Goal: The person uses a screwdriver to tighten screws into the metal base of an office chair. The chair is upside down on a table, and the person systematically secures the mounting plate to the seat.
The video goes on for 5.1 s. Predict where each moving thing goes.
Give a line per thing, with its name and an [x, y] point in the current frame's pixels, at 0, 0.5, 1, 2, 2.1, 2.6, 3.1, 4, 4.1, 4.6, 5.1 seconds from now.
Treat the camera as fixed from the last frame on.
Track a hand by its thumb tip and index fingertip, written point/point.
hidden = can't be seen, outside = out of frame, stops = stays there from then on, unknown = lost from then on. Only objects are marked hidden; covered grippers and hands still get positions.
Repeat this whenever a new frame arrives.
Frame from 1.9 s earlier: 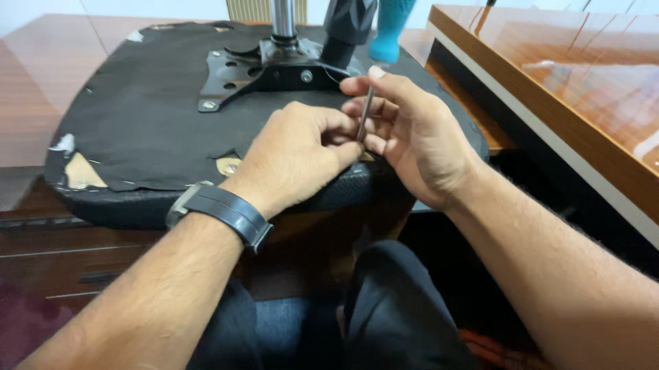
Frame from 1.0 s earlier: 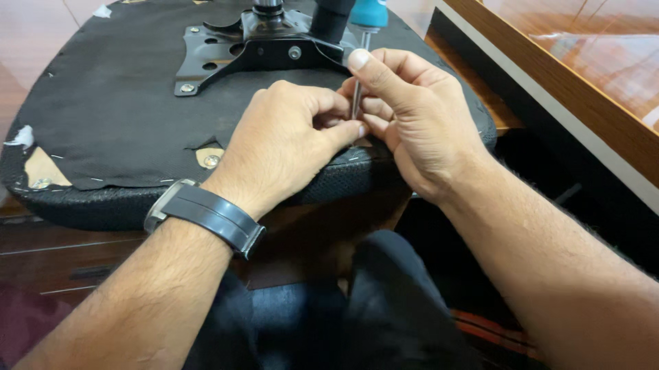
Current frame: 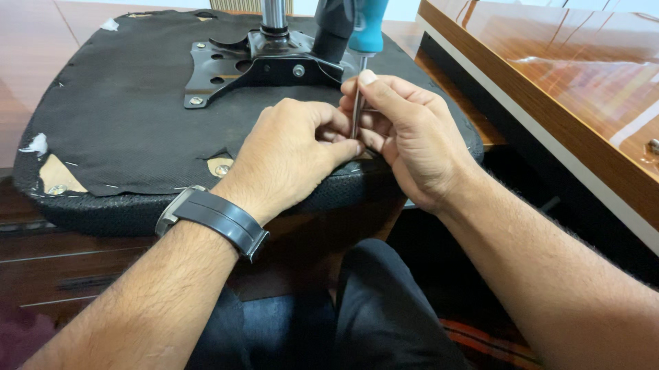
teal-handled screwdriver: [364, 64] [373, 65] [368, 65] [368, 66] [371, 67] [363, 67] [376, 71] [361, 72] stops
right hand: [371, 77]/[350, 93] [365, 88]/[369, 91] [367, 87]/[356, 87] [363, 89]/[357, 94] [363, 91]/[361, 93] [357, 100]/[349, 98] [370, 88]/[344, 88] [355, 97]/[354, 100] [355, 96]/[351, 98] [369, 91]/[350, 96] [360, 90]/[355, 100]

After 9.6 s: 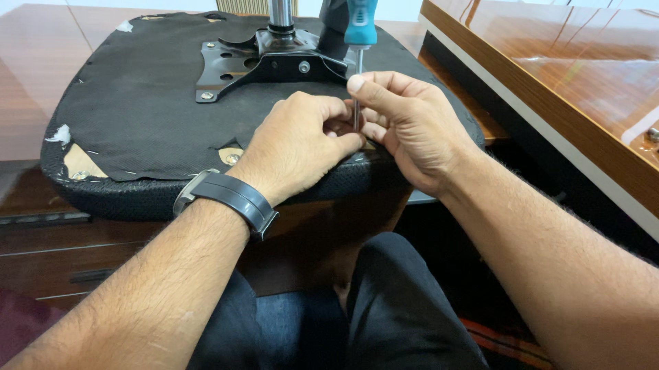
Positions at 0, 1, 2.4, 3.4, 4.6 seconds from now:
right hand: [358, 79]/[354, 86] [357, 75]/[355, 94] [361, 80]/[354, 90] [355, 81]/[350, 86] [371, 92]/[365, 99]

